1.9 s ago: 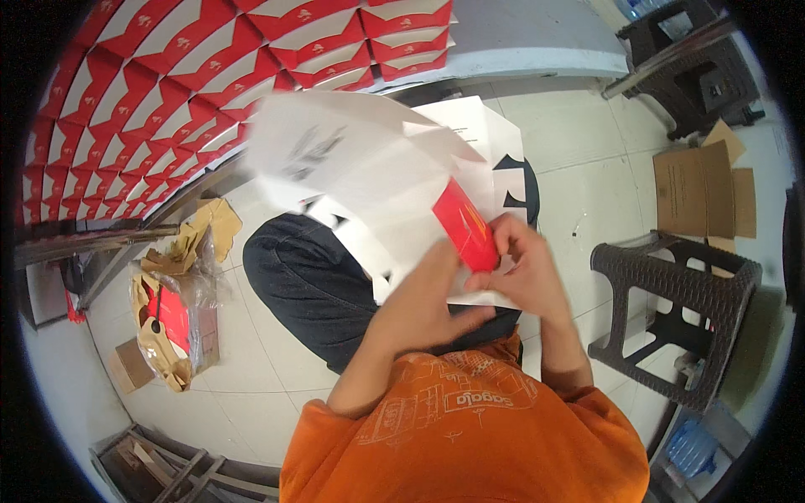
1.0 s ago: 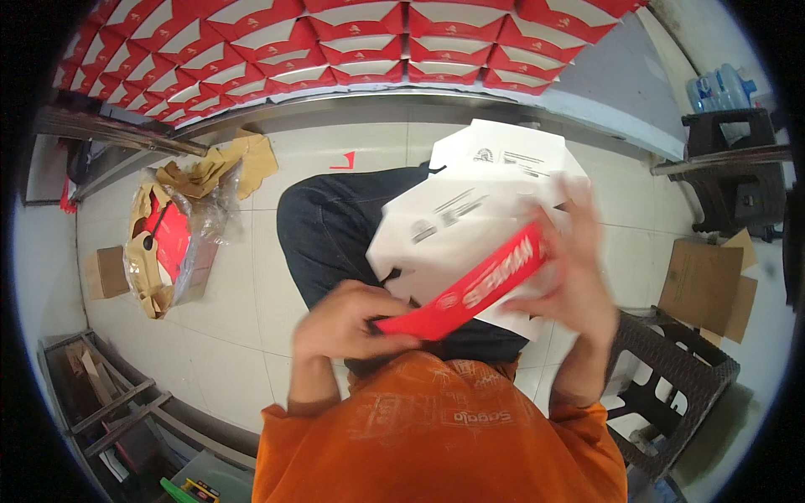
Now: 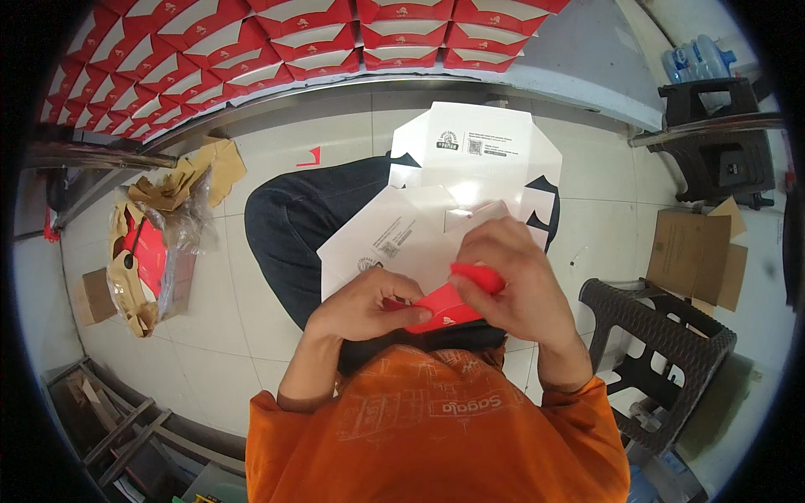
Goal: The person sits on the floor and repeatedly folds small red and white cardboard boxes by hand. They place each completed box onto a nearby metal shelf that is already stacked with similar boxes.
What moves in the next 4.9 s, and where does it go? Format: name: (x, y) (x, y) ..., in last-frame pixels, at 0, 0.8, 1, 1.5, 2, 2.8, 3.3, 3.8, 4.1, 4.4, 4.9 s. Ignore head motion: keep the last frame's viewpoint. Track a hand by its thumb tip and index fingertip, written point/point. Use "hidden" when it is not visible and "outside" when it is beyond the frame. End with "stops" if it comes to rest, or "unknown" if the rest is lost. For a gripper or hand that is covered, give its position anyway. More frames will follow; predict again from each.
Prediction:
red and white cardboard box: (428, 264) (418, 273) (414, 271) (414, 274) (416, 245) (460, 234) (443, 224) (422, 224) (438, 225) (423, 268) (412, 304)
left hand: (424, 319)/(423, 314) (426, 307)/(421, 309) (425, 309)/(421, 309) (438, 283)/(442, 264) (408, 233)/(423, 222) (452, 208)/(450, 193) (458, 231)/(454, 207) (442, 238)/(444, 206) (324, 324)/(326, 223) (354, 294)/(385, 199) (396, 310)/(415, 210)
right hand: (448, 300)/(459, 285) (475, 287)/(478, 271) (470, 281)/(469, 266) (440, 286)/(463, 247) (451, 282)/(453, 267) (502, 221)/(511, 190) (487, 255)/(484, 207) (443, 263)/(434, 210) (499, 196)/(498, 171) (438, 243)/(427, 228) (471, 288)/(435, 251)

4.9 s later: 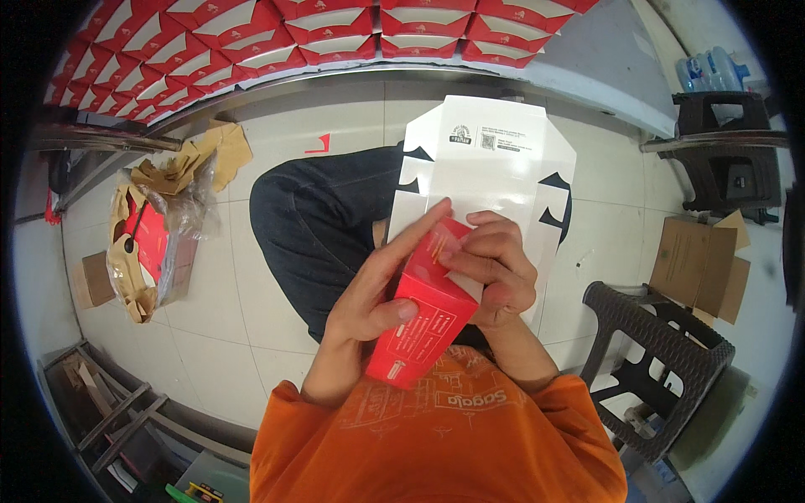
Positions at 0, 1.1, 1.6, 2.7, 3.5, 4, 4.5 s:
red and white cardboard box: (425, 302) (424, 228) (356, 260) hidden hidden hidden hidden
red and white cardboard box: (488, 182) (488, 182) (488, 182) (488, 182) (463, 192) (468, 211) (468, 213)
left hand: (410, 308)/(430, 203) (389, 227)/(364, 203) (318, 173)/(339, 174) outside/(300, 501) (505, 249)/(502, 234) (565, 439)/(590, 409) (566, 461)/(605, 409)
right hand: (488, 288)/(449, 247) (471, 223)/(474, 201) (420, 279)/(372, 264) (385, 36)/outside (488, 283)/(517, 233) (529, 257)/(526, 235) (521, 265)/(522, 240)

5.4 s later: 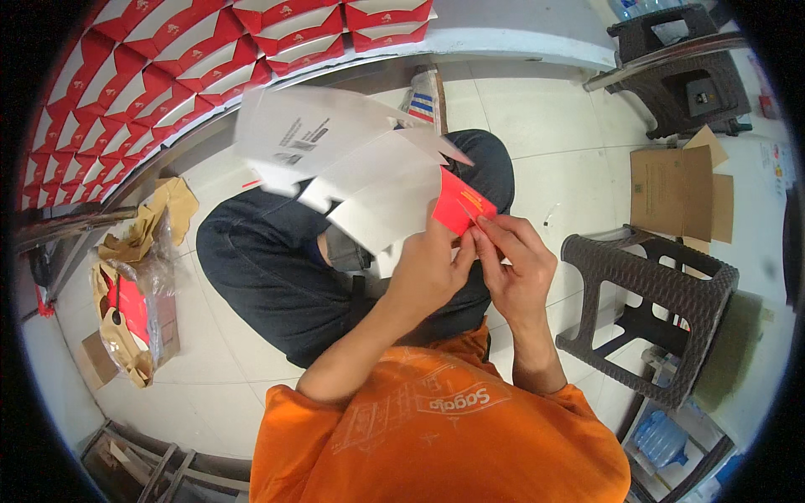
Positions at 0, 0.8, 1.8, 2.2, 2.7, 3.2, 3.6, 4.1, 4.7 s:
red and white cardboard box: (365, 170) (392, 249) (376, 264) (357, 252) (404, 232) (383, 216) (377, 230) (364, 259) (367, 272)
left hand: (471, 242)/(457, 205) (368, 297)/(362, 299) (394, 317)/(400, 305) (328, 247)/(330, 226) (421, 223)/(424, 204) (425, 228)/(418, 192) (389, 252)/(381, 232) (353, 232)/(331, 214) (374, 243)/(368, 212)
right hand: (479, 242)/(484, 231) (418, 304)/(407, 247) (397, 300)/(402, 278) (416, 299)/(405, 281) (435, 232)/(440, 184) (430, 254)/(411, 178) (397, 248)/(404, 174) (386, 248)/(397, 225) (389, 253)/(393, 216)

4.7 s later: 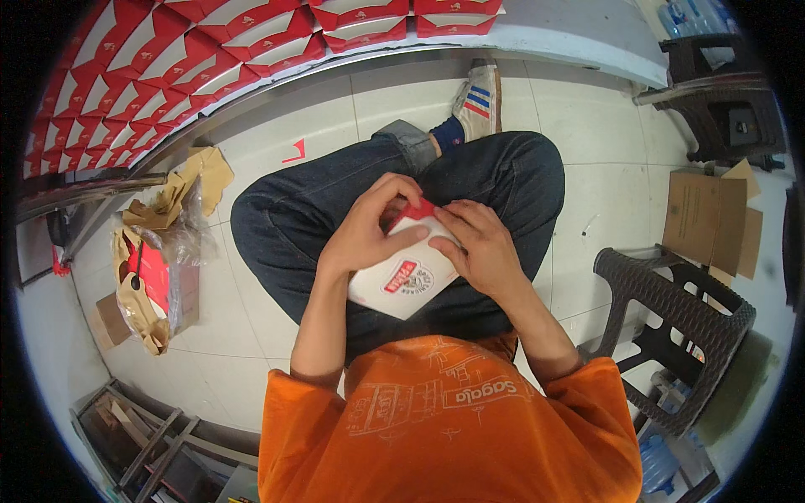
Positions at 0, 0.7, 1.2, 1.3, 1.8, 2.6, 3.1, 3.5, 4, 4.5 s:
red and white cardboard box: (405, 262) (396, 231) (402, 266) (401, 272) (308, 252) hidden hidden hidden hidden hidden
black ladle-like tool: (137, 267) (137, 267) (137, 267) (137, 267) (137, 267) (137, 267) (137, 267) (137, 267) (151, 263) (89, 245)
left hand: (420, 234)/(417, 202) (361, 283)/(337, 191) (402, 303)/(390, 191) (407, 304)/(382, 182) (225, 230)/(258, 167) (94, 243)/(87, 240) unknown
right hand: (434, 246)/(441, 208) (455, 225)/(448, 211) (425, 290)/(424, 210) (459, 285)/(423, 229) (384, 333)/(331, 271) unknown

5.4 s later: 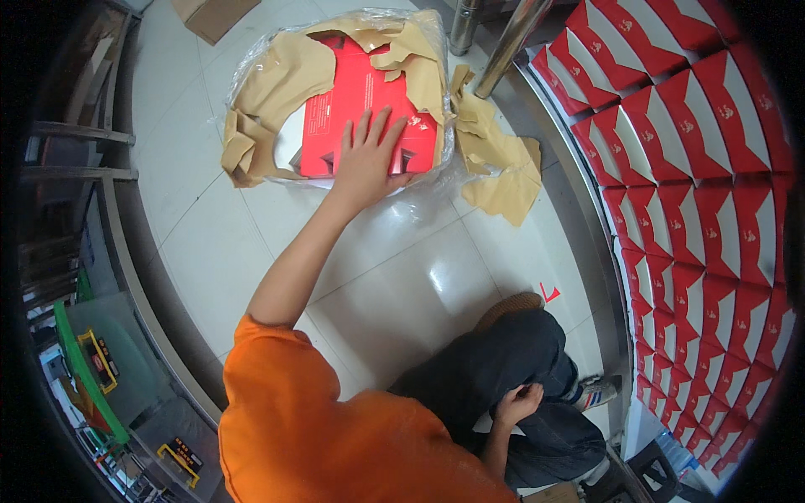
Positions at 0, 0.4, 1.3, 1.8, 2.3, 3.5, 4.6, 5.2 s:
stack of flat red and white box blanks: (365, 116) (360, 119) (355, 73) (551, 374) (561, 431) (533, 456) (545, 460) (559, 460)
left hand: (414, 175)/(405, 120) (423, 171)/(421, 129) (353, 91)/(369, 59) (314, 465)/(320, 420) (452, 462)/(477, 444) (510, 424)/(513, 410) (543, 437)/(527, 425) (544, 444)/(546, 432)
right hand: (521, 387)/(524, 391) (523, 383)/(525, 387) (515, 375)/(514, 384) (494, 460)/(502, 396) (525, 456)/(545, 457) (514, 480)/(513, 468) (525, 497)/(532, 464) (554, 447)/(544, 451)

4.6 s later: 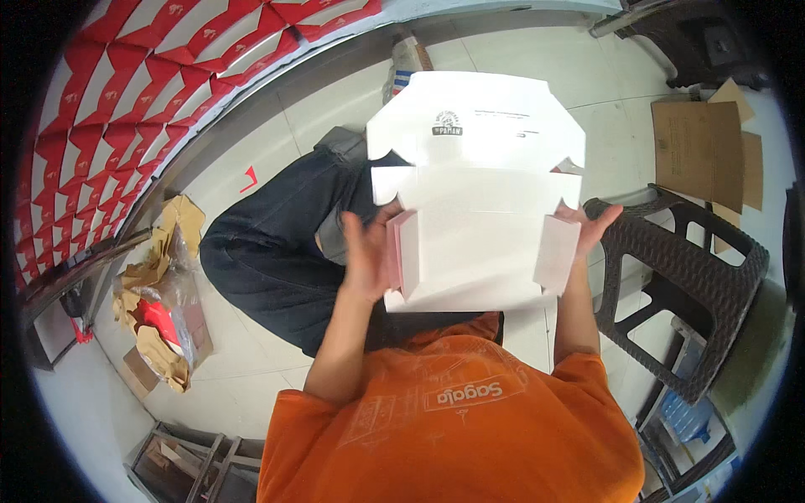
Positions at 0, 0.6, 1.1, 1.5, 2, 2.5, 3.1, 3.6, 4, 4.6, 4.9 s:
stack of flat red and white box blanks: (475, 195) (430, 201) (483, 207) (471, 188) (453, 187) (470, 193) (451, 146) (488, 152) (488, 154) (480, 162) (470, 173)
left hand: (384, 213)/(411, 207) (356, 237)/(394, 198) (461, 180)/(412, 175) (363, 109)/(388, 117) (362, 130)/(389, 121) (406, 98)/(383, 91) (389, 223)/(399, 215) (448, 225)/(406, 181) (415, 203)/(399, 183) (435, 255)/(441, 221) (437, 275)/(437, 253)
right hand: (614, 211)/(554, 180) (478, 162)/(500, 171) (600, 225)/(543, 191) (581, 118)/(542, 106) (533, 106)/(529, 84) (618, 155)/(553, 111) (493, 206)/(530, 193) (547, 257)/(521, 230) (478, 300)/(480, 260) (506, 261)/(501, 232) (511, 274)/(498, 252)

